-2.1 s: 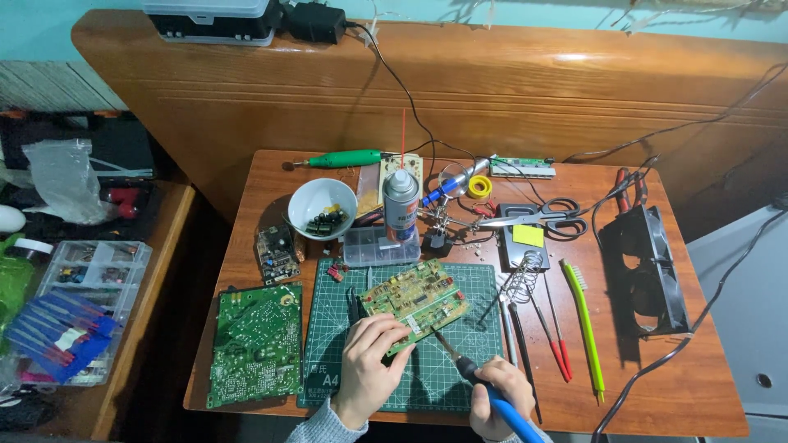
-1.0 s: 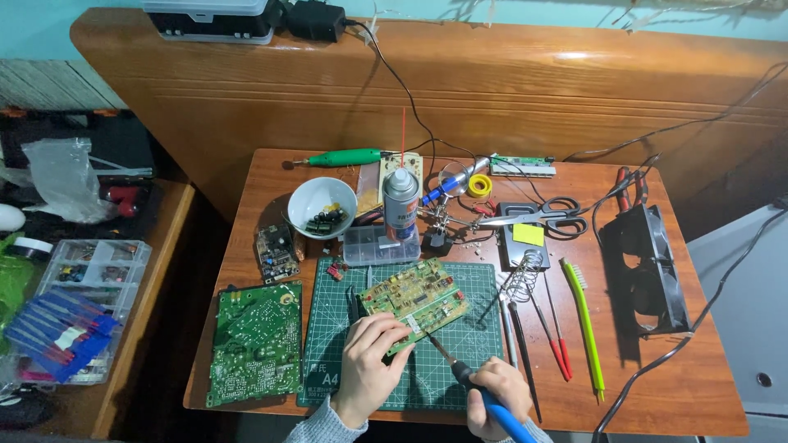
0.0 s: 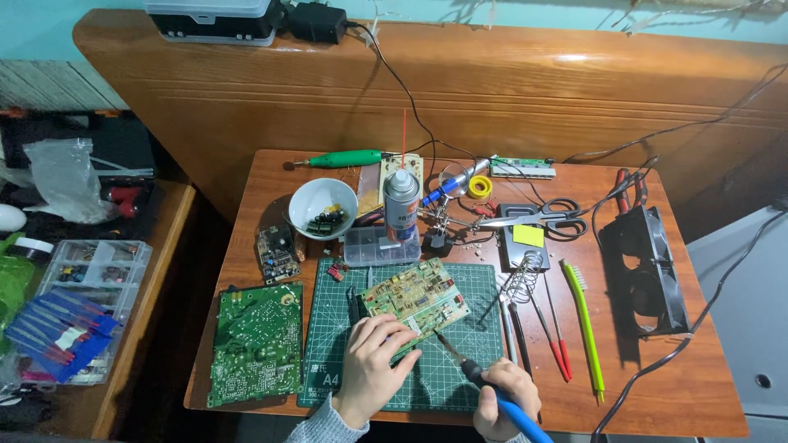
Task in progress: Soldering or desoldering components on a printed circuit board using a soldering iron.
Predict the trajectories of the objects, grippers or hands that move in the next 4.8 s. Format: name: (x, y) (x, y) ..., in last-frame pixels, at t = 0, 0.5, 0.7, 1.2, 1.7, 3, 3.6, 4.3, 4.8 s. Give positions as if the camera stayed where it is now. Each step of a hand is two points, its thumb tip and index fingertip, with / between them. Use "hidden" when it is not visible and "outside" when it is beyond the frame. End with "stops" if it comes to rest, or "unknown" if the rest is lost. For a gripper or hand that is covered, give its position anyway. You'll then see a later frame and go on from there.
blue-handled soldering iron: (488, 385) (496, 383) (498, 383) (498, 382) (488, 374) (485, 371) (480, 375) (475, 378) (471, 380)
left hand: (420, 350)/(413, 335) (419, 349)/(399, 302) (419, 348)/(400, 297) (413, 341)/(403, 303) (411, 339)/(410, 314) stops
right hand: (486, 385)/(483, 375) (495, 382)/(494, 372) (497, 383)/(495, 373) (495, 378)/(495, 370) (479, 365)/(478, 360) (475, 361)/(477, 358) (468, 363)/(468, 361) (466, 366)/(464, 369) (462, 367)/(460, 369)

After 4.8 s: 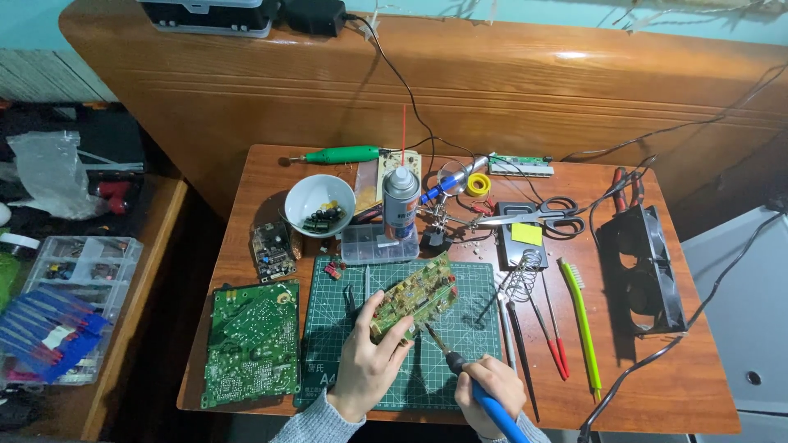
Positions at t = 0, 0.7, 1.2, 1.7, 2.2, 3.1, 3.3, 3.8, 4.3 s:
blue-handled soldering iron: (470, 380) (470, 380) (469, 380) (481, 376) stops
right hand: (461, 368)/(460, 370) (460, 368)/(459, 367) (459, 369)/(457, 370) (472, 362)/(471, 361) (473, 363)/(473, 361) (479, 366)/(480, 365) (483, 367)/(486, 364) (476, 365)/(476, 359) (476, 366)/(475, 360)

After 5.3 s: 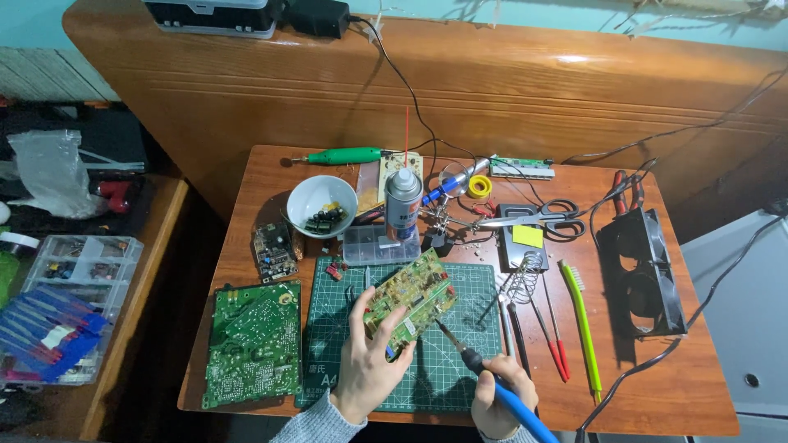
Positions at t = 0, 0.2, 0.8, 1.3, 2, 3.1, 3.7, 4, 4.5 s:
blue-handled soldering iron: (490, 378) (487, 380) (486, 375) (488, 376) (487, 377) (472, 384) stops
right hand: (488, 372)/(486, 364) (484, 375)/(485, 368) (476, 365)/(478, 359) (480, 363)/(482, 360) (483, 365)/(482, 362) (464, 371)/(463, 374) (462, 375)/(462, 375) stops

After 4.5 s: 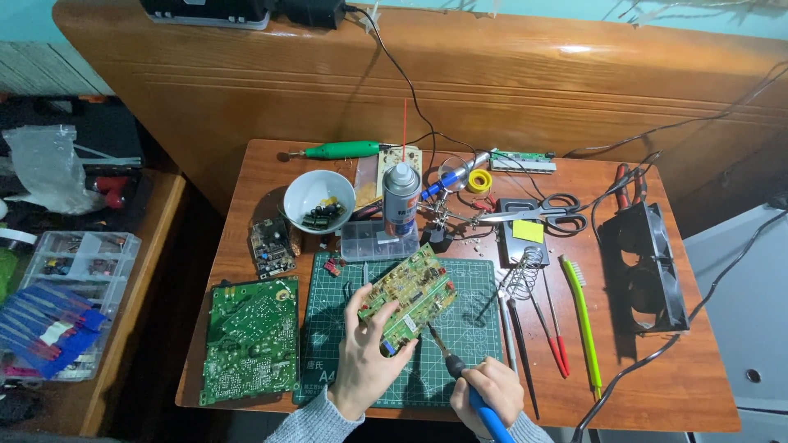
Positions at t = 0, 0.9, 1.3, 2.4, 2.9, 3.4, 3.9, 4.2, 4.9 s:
blue-handled soldering iron: (467, 384) (466, 384) (464, 381) (463, 380) (481, 379) (483, 372) stops
left hand: (415, 342)/(394, 304) (415, 343)/(395, 305) (415, 345)/(396, 307) (412, 343)/(400, 310) (410, 340)/(406, 317) stops
right hand: (459, 374)/(460, 371) (458, 373)/(459, 370) (459, 373)/(459, 371) (454, 371)/(457, 369) (476, 368)/(476, 372) (473, 357)/(475, 357) stops

